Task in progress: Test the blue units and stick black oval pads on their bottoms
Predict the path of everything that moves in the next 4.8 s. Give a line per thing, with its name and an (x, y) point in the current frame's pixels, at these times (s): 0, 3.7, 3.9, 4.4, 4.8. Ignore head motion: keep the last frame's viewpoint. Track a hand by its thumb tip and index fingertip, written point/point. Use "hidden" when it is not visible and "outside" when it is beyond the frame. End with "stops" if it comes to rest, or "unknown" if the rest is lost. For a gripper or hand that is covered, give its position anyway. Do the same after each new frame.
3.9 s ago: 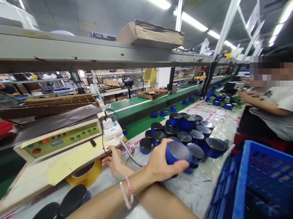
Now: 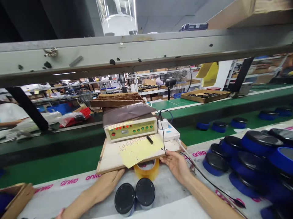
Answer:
blue unit with black base: hidden hidden hidden (156, 183) (160, 189)
blue unit with black base: (203, 125) (203, 125) (203, 125) (203, 125) (193, 149)
black charging cable: (195, 167) hidden hidden (206, 172) (192, 154)

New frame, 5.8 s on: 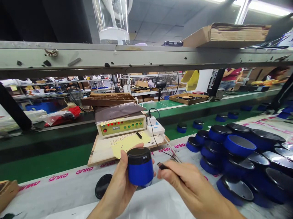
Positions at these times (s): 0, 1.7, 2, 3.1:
blue unit with black base: (140, 166) (159, 187) (163, 191) (162, 168)
black charging cable: (160, 150) (158, 157) (168, 154) (178, 149)
left hand: (124, 148)/(136, 144) (154, 193)/(171, 205) (156, 194)/(170, 175) (153, 168)/(153, 160)
right hand: (161, 171)/(165, 188) (179, 197)/(174, 205) (183, 204)/(176, 206) (170, 121)/(172, 119)

